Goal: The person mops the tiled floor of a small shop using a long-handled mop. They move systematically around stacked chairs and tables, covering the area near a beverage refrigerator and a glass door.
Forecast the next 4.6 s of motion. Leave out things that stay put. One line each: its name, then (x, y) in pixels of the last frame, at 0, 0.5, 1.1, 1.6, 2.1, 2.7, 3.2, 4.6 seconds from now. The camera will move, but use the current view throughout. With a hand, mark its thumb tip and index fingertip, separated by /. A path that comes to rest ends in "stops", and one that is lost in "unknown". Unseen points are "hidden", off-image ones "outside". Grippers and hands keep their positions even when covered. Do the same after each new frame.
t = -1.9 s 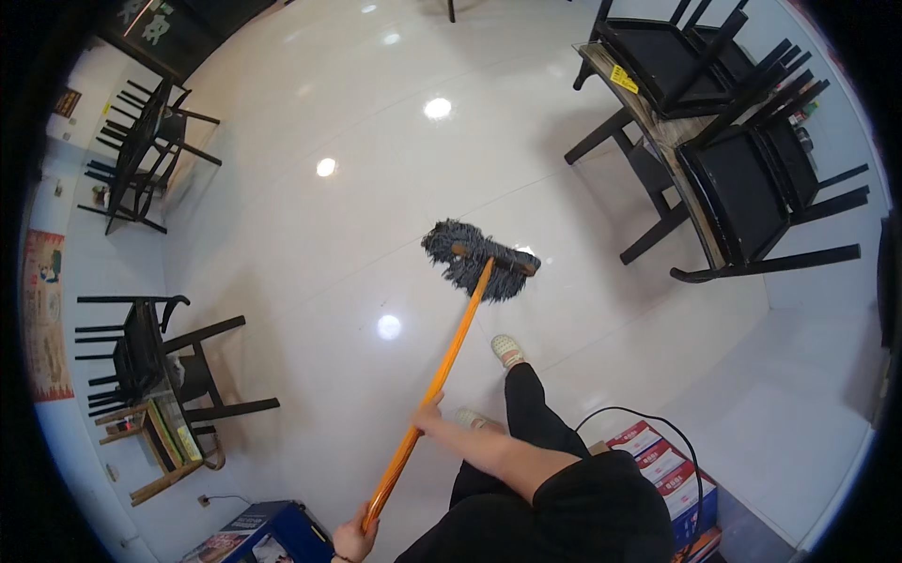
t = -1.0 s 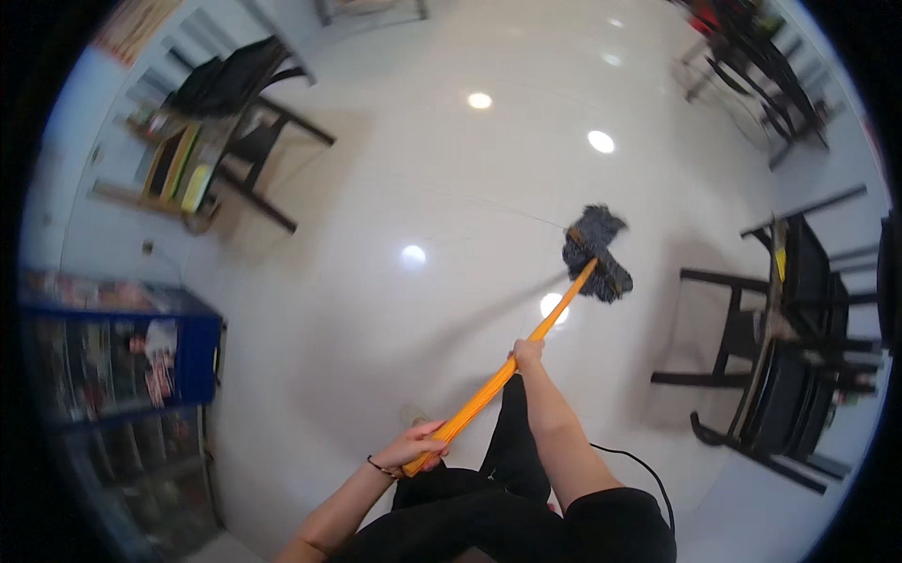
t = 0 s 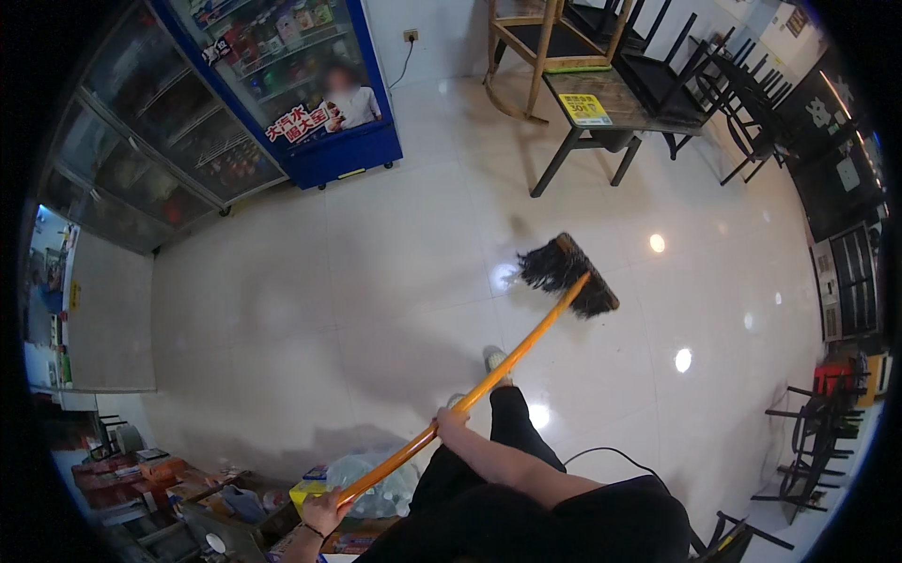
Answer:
orange-handled mop: (505, 366) (517, 263) (456, 359) (435, 344) (455, 196) (449, 150) (396, 271) (416, 99)
left hand: (350, 505)/(337, 489) (498, 340)/(503, 337) (409, 504)/(414, 497) (402, 477)/(405, 463) (440, 249)/(448, 248) (417, 196)/(423, 196) (358, 411)/(360, 405) (428, 126)/(428, 127)
right hand: (439, 412)/(453, 408) (496, 290)/(504, 293) (427, 424)/(442, 415) (417, 396)/(421, 397) (448, 240)/(458, 238) (433, 191)/(450, 183) (366, 370)/(397, 346) (414, 134)/(424, 125)

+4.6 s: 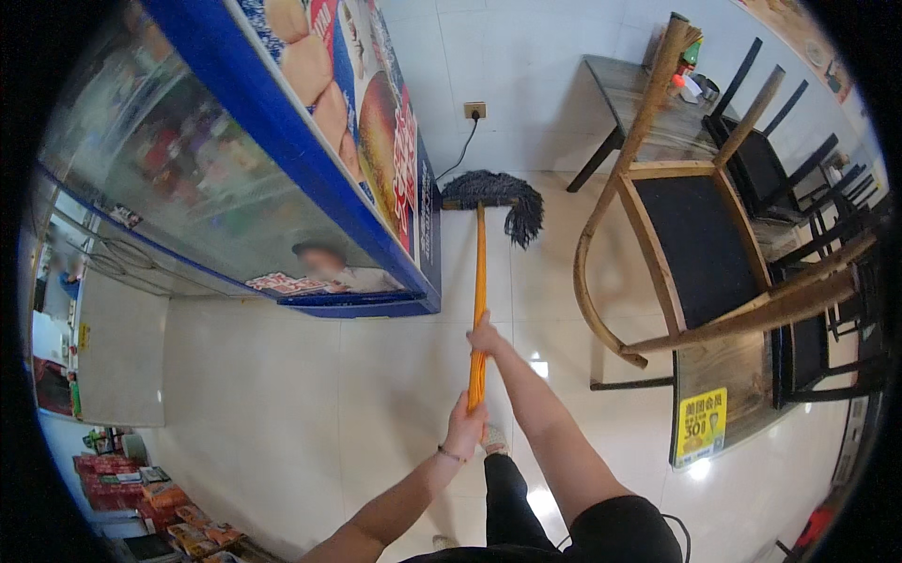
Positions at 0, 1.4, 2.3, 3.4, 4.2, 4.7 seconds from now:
orange-handled mop: (481, 287) (433, 492) (552, 271) (446, 493) (575, 296) (572, 370)
left hand: (484, 402)/(484, 397) outside (538, 368)/(540, 369) outside (536, 364)/(530, 350) (510, 476)/(507, 449)
right hand: (469, 333)/(488, 309) (395, 550)/(401, 548) (543, 305)/(556, 297) (386, 554)/(388, 557) (560, 305)/(569, 304) (539, 418)/(545, 423)

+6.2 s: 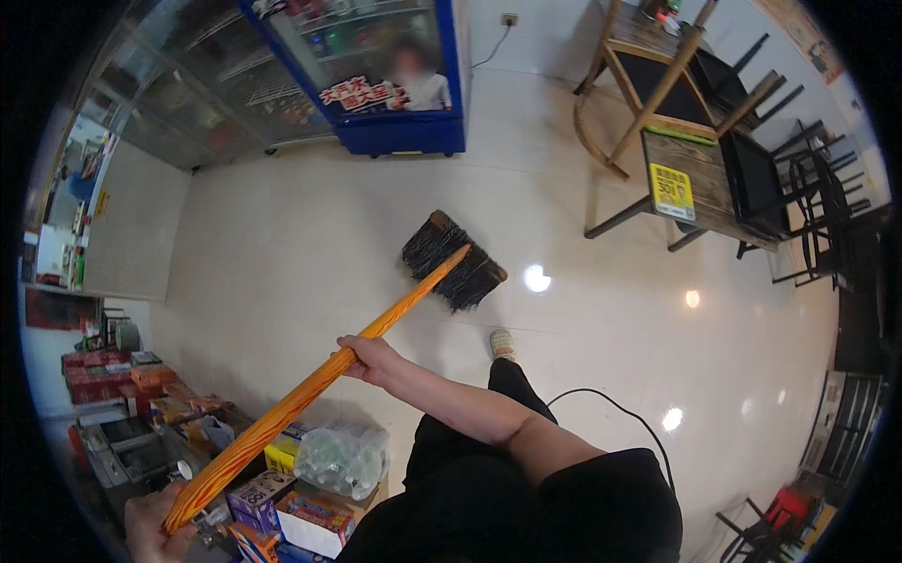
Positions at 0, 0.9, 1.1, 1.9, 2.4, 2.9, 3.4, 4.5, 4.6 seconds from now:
orange-handled mop: (383, 322) (478, 291) (427, 286) (345, 290) (326, 289) (311, 224) (341, 290) (539, 304) (576, 308)
left hand: (195, 529)/(180, 486) (407, 360)/(417, 357) (361, 363)/(372, 358) (348, 404)/(356, 395) (319, 407)/(329, 399) (319, 286)/(325, 280) (319, 421)/(325, 409) (414, 356)/(415, 344) (487, 357)/(482, 348)
right hand: (339, 339)/(340, 343) (478, 300)/(481, 301) (434, 298)/(444, 297) (366, 320)/(374, 308) (348, 331)/(360, 319) (329, 236)/(336, 221) (345, 341)/(361, 336) (482, 304)/(481, 309) (526, 306)/(526, 312)

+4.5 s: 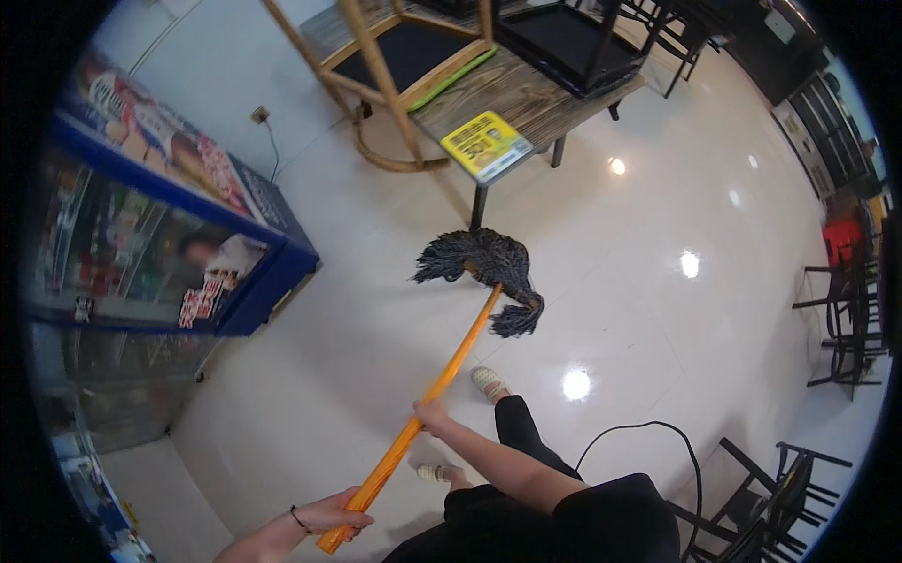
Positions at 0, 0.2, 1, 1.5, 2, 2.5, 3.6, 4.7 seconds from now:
orange-handled mop: (451, 369) (488, 338) (531, 301) (473, 449) (397, 548) (395, 516) (681, 254) (696, 279)
left hand: (372, 521)/(373, 502) (422, 483)/(420, 469) (529, 400)/(526, 395) (456, 544)/(458, 536) outside outside (679, 348)/(669, 332) (724, 377)/(714, 377)
right hand: (413, 401)/(418, 403) (450, 367)/(458, 368) (521, 325)/(525, 319) (470, 445)/(473, 443) (384, 544)/(389, 547) (359, 510)/(361, 513) (657, 289)/(655, 297) (648, 317)/(644, 318)

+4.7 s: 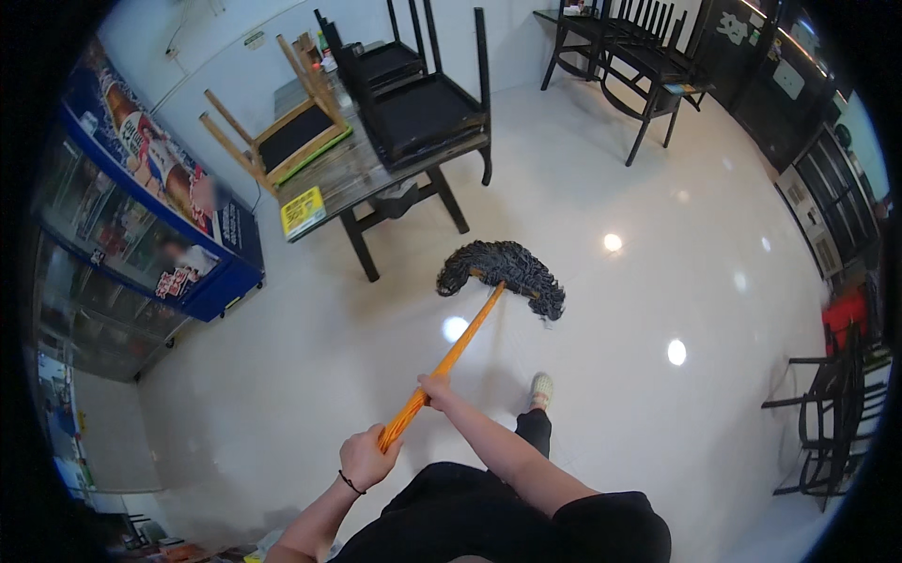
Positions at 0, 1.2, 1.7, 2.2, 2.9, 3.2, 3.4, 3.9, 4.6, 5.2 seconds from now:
orange-handled mop: (459, 346) (545, 227) (537, 154) (524, 91) (578, 144) (624, 169) (626, 165) (571, 140) (480, 92) (521, 125)
left hand: (399, 443)/(385, 436) (550, 300)/(528, 295) (568, 176)/(550, 187) (560, 91)/(562, 93) (640, 151)/(636, 160) (709, 175)/(702, 188) (717, 179)/(712, 190) (645, 149)/(641, 157) (525, 83)/(524, 86) (583, 108)/(577, 115)
right hand: (418, 375)/(424, 377) (514, 275)/(525, 278) (530, 197)/(534, 197) (524, 115)/(526, 119) (585, 183)/(579, 182) (640, 216)/(632, 213) (651, 214)/(644, 216) (585, 178)/(582, 178) (486, 115)/(477, 111) (533, 150)/(514, 144)

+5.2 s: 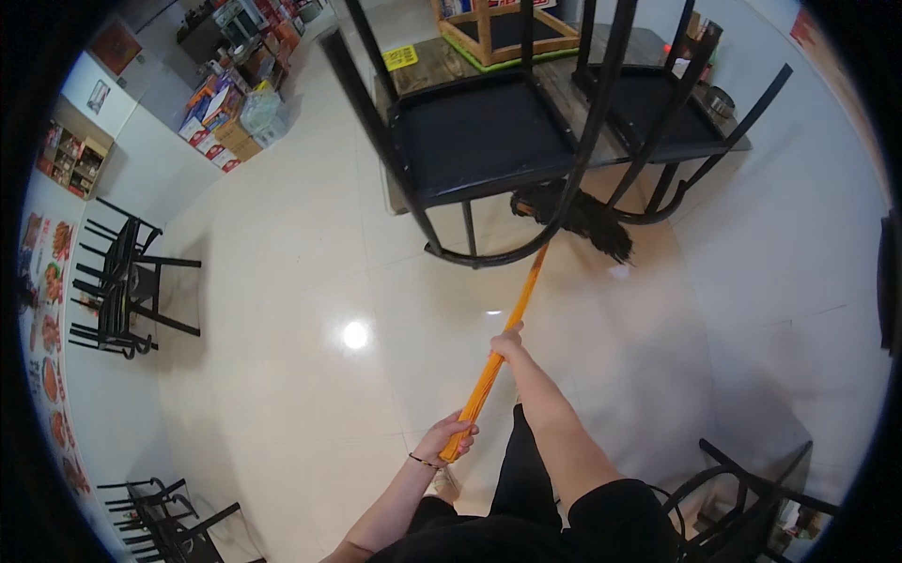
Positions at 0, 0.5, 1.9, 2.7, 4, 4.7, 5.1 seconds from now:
orange-handled mop: (513, 324) (471, 407) (500, 404) (668, 362) (539, 455) (539, 450) (666, 463)
left hand: (467, 421)/(473, 410) (406, 521)/(413, 497) (333, 552)/(329, 539) (602, 470)/(613, 429) (368, 511)/(384, 482) (305, 440)/(321, 426) (594, 485)/(604, 470)
right hand: (495, 344)/(523, 323) (453, 428)/(481, 413) (431, 449)/(445, 453) (636, 367)/(649, 365) (488, 449)/(501, 454) (466, 433)/(466, 434) (631, 453)/(637, 459)

